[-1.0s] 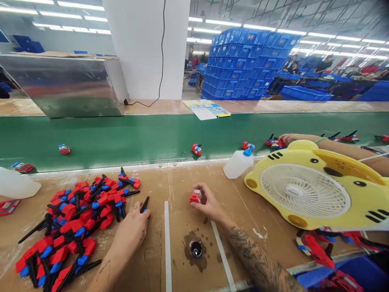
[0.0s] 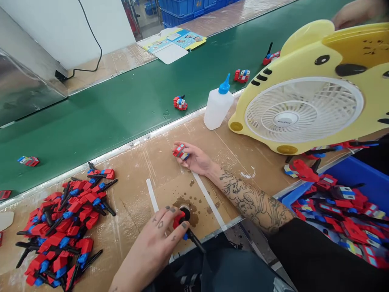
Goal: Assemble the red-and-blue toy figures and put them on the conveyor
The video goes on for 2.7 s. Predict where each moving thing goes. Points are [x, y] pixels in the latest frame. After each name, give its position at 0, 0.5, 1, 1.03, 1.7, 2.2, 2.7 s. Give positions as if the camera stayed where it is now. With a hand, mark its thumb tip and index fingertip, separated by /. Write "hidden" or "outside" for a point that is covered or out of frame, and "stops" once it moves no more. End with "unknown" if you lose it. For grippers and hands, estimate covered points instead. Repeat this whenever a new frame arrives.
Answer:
red toy body with blue, white and yellow details: [180, 152] [187, 159] [173, 156] [173, 156] [172, 158] [170, 162] [166, 163]
red-and-blue toy limb with black stick: [184, 227] [188, 230] [189, 229] [189, 230] [154, 185] [155, 164] [157, 155]
left hand: [169, 231]/[187, 224] [184, 233]/[195, 225] [177, 232]/[195, 225] [177, 232]/[195, 226] [160, 190]/[155, 179] [159, 170]/[155, 159] [174, 162]/[159, 152]
right hand: [182, 151]/[176, 144] [182, 149]/[179, 154] [177, 161]/[170, 150] [177, 160]/[170, 149] [176, 167]/[171, 153] [173, 173]/[168, 157] [169, 169]/[163, 158]

